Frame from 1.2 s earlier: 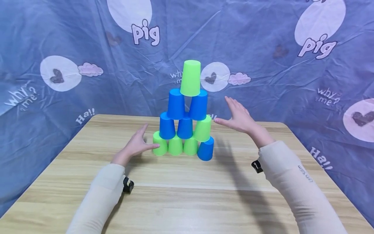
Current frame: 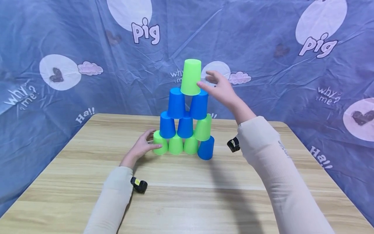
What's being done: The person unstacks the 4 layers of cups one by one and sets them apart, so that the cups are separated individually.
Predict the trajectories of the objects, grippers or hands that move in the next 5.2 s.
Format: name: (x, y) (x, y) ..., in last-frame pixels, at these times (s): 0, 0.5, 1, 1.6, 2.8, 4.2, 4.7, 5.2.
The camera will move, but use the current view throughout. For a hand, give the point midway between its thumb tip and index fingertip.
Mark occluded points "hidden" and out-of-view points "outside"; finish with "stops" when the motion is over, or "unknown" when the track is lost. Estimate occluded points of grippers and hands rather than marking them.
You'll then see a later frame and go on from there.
green plastic cup: (191, 77) (192, 77) (192, 77) (192, 75) (232, 77) (257, 112) (259, 121) (257, 129)
right hand: (206, 75) (197, 72) (195, 71) (196, 69) (239, 73) (266, 109) (269, 119) (267, 127)

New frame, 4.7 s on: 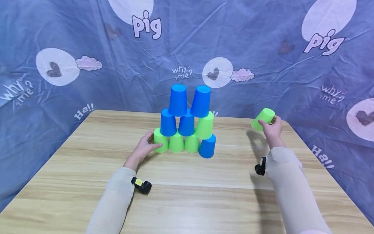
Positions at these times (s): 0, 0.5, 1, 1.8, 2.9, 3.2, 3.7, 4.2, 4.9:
green plastic cup: (263, 120) (261, 127) (257, 130) stops
right hand: (272, 118) (270, 125) (266, 128) (266, 130) (276, 107) (269, 101) (248, 93) (228, 93) (209, 97)

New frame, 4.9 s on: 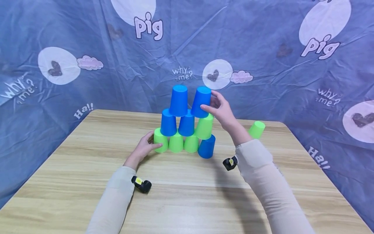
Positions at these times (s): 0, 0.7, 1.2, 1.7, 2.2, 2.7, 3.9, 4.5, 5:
blue plastic cup: (202, 102) (201, 102) (201, 102) (206, 99) (214, 96) (225, 93) (266, 99) (284, 108) (290, 117)
right hand: (209, 97) (207, 98) (207, 98) (212, 95) (220, 92) (232, 90) (276, 94) (295, 104) (301, 114)

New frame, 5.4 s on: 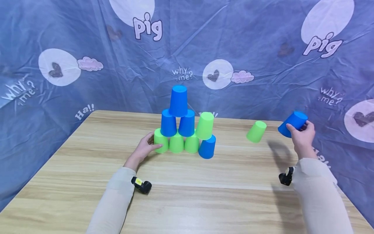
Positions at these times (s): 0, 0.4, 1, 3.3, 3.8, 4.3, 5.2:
blue plastic cup: (293, 124) (289, 131) (282, 139) stops
right hand: (303, 122) (302, 130) (296, 136) (300, 120) (296, 107) (283, 94) (246, 85)

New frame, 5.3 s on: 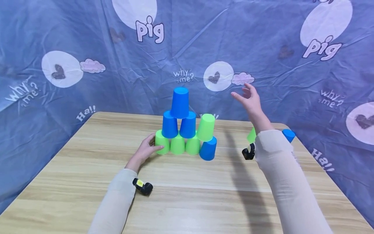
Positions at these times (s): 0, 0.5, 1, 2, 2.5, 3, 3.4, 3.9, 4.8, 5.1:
blue plastic cup: (180, 103) (180, 103) (180, 103) (180, 103) (180, 103) (180, 103) (181, 101) (188, 94) (216, 89) (225, 94)
right hand: (244, 87) (230, 88) (216, 89) (192, 94) (186, 95) (184, 96) (185, 93) (193, 86) (223, 82) (232, 87)

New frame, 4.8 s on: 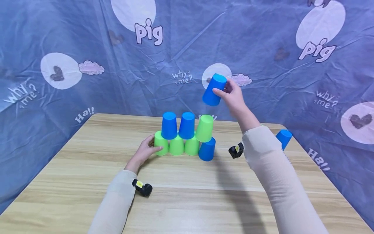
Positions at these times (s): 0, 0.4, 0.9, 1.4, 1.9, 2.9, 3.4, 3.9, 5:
blue plastic cup: (214, 90) (223, 95) (230, 105) (230, 116) (230, 123) (232, 129) stops
right hand: (221, 83) (230, 88) (237, 100) (238, 110) (238, 118) (240, 123) (239, 124) (237, 125) (240, 117)

